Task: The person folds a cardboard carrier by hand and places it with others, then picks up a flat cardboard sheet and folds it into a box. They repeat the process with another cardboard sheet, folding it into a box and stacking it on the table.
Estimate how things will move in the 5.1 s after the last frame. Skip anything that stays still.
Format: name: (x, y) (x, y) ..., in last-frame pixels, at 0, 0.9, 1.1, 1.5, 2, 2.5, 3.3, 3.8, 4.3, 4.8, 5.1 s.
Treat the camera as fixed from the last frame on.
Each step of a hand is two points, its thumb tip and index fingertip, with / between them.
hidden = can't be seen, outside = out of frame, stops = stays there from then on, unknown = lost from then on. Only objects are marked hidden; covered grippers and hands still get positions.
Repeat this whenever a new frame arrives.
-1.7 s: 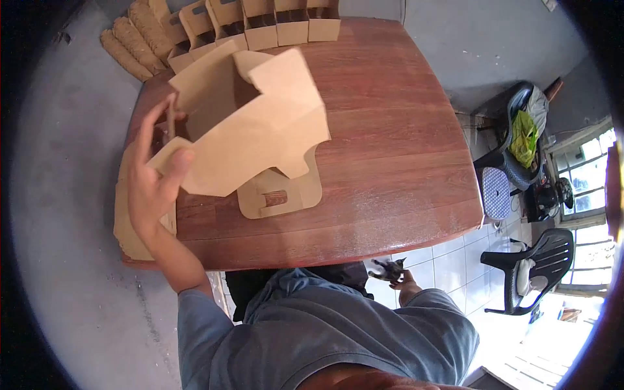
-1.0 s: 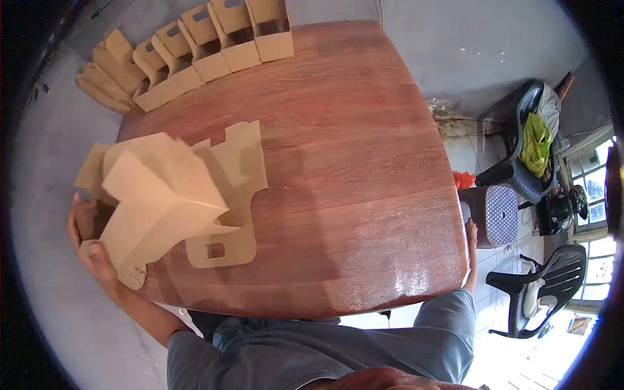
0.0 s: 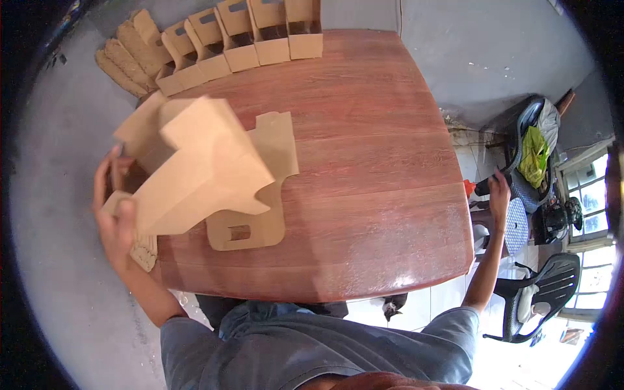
brown cardboard carrier: (190, 166) (173, 169) (176, 164) (175, 163) (168, 160) (171, 155) (181, 162) (173, 172) (161, 180) (159, 189) (155, 190)
left hand: (128, 199)/(111, 152) (147, 194)/(125, 125) (146, 189)/(128, 121) (143, 174)/(137, 121) (133, 167)/(141, 126) (131, 165)/(151, 141) (150, 163)/(152, 148) (151, 155)/(137, 124) (141, 163)/(131, 152) (142, 172)/(135, 161) (129, 173)/(122, 171)
right hand: (491, 180)/(495, 171) (215, 142)/(224, 106) (216, 139)/(236, 109) (219, 129)/(233, 109) (214, 127)/(214, 103) (195, 134)/(219, 100) (208, 136)/(209, 106) (193, 162)/(195, 119) (176, 180)/(180, 145) (175, 201)/(162, 148) (182, 197)/(171, 154)

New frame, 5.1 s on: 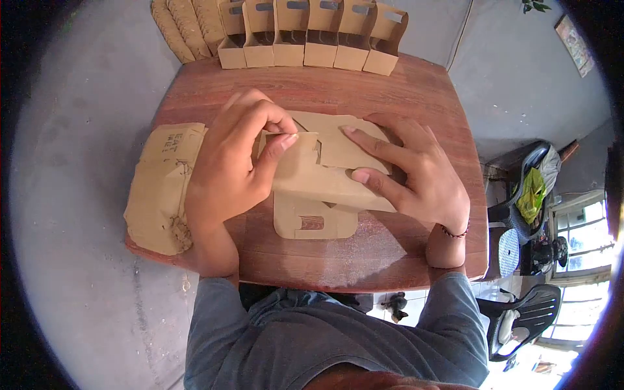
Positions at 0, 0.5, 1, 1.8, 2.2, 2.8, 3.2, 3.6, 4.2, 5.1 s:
brown cardboard carrier: (330, 164) (332, 172) (330, 168) (334, 169) (333, 178) (335, 183) (354, 159) (334, 89) (327, 156) (356, 166)
left hand: (290, 134)/(284, 129) (325, 172)/(326, 123) (342, 217)/(336, 123) (341, 219)/(345, 136) (333, 227)/(352, 140) (338, 230)/(344, 129) (329, 214)/(336, 99) (230, 61)/(264, 51) (288, 86)/(322, 75) (321, 125)/(313, 54)
right hand: (359, 177)/(352, 134) (350, 185)/(339, 155) (397, 155)/(390, 126) (364, 155)/(386, 135) (366, 170)/(390, 159) (367, 164)/(391, 157) (441, 121)/(411, 70) (444, 202)/(432, 55) (349, 219)/(369, 90) (351, 188)/(386, 65)

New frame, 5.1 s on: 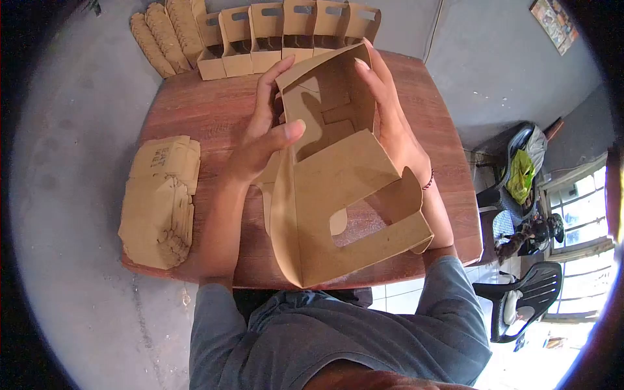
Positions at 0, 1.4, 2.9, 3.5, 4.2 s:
brown cardboard carrier: (336, 161) (293, 64) (384, 47) (387, 47) (389, 52)
left hand: (299, 125)/(287, 59) (204, 69)/(239, 66) (246, 84)/(244, 56) (250, 90)/(243, 55) (326, 211)/(312, 188)
right hand: (335, 183)/(356, 62) (344, 121)/(348, 102) (387, 70)/(392, 55) (394, 73)/(402, 54) (341, 166)/(343, 141)

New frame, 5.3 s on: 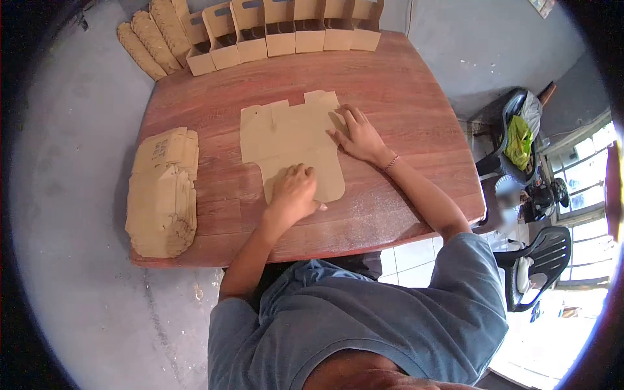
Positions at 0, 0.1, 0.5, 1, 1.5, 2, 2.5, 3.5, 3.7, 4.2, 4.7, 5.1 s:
brown cardboard carrier sheet: (293, 146) (293, 146) (295, 144) (307, 141) (302, 135) (305, 136) (303, 137) (302, 132) (297, 138) (308, 135) (306, 145) (305, 145)
dark calico kitten: (509, 198) (509, 198) (509, 198) (509, 198) (509, 198) (509, 198) (509, 198) (509, 198) (509, 198) (509, 198) (509, 198) (430, 95)
left hand: (322, 199)/(312, 177) (319, 202)/(307, 185) (324, 201)/(311, 191) (341, 191)/(332, 178) (321, 178)/(316, 175) (265, 136)/(244, 116) (264, 130)/(264, 126) (264, 126)/(240, 108) (259, 128)/(235, 112) (285, 161)/(237, 117) (277, 147)/(240, 118) (274, 146)/(244, 118)
right hand: (333, 133)/(338, 111) (333, 131)/(338, 111) (337, 124)/(342, 107) (347, 117)/(349, 107) (347, 118)/(346, 109) (354, 113)/(351, 100) (349, 119)/(345, 101) (344, 120)/(346, 103) (343, 125)/(345, 107) (350, 117)/(351, 99) (340, 125)/(340, 105) (418, 70)/(421, 43)

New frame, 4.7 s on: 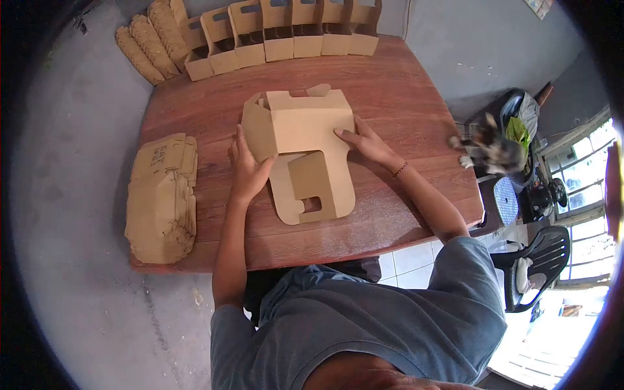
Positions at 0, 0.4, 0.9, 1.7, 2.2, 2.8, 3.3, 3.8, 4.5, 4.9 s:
dark calico kitten: (490, 149) (427, 100) (445, 110) (440, 283) (408, 291) stops
brown plastic stool with woven-pattern top: (497, 203) (497, 203) (497, 203) (497, 203) (497, 203) (494, 196) (506, 215) stops
left hand: (275, 153)/(238, 124) (272, 153)/(242, 125) (276, 156)/(245, 129) (407, 231)/(419, 191) (417, 246)/(445, 215) (425, 235)/(437, 221) (426, 235)/(440, 219) (431, 240)/(447, 212) (279, 180)/(253, 139) (284, 160)/(257, 128)
right hand: (338, 132)/(338, 111) (416, 75)/(419, 49) (451, 114)/(445, 98) (448, 282)/(451, 276) (455, 236)/(450, 237) (480, 188)/(483, 188) (469, 209)/(478, 207) (508, 177)/(502, 173) (343, 128)/(353, 128) (347, 119)/(346, 110)

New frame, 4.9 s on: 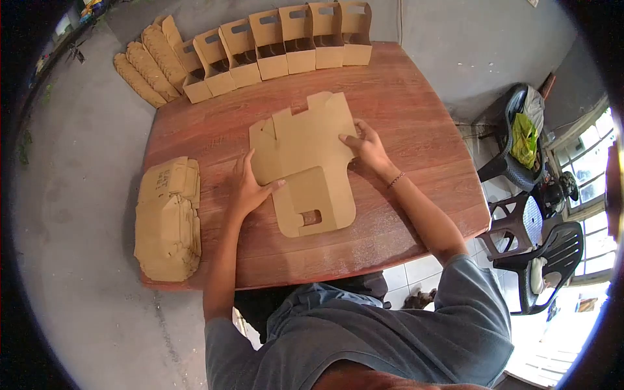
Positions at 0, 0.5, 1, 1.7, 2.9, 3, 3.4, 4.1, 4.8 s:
brown cardboard carrier sheet: (307, 161) (296, 157) (285, 143) (271, 90) (296, 145) (294, 145) (294, 144) (297, 154) (284, 159)
left hand: (282, 181)/(253, 150) (258, 185)/(252, 169) (236, 179)/(242, 160) (222, 147)/(224, 120) (250, 143)/(251, 111) (251, 140)/(250, 111) (252, 138)/(248, 119) (256, 152)/(256, 131) (241, 151)/(232, 131)
right hand: (340, 137)/(340, 127) (331, 145)/(333, 120) (323, 159)/(341, 89) (320, 101)/(327, 21) (319, 128)/(311, 109) (317, 128)/(309, 110) (316, 128)/(308, 108) (302, 123)/(293, 67) (315, 139)/(288, 128)

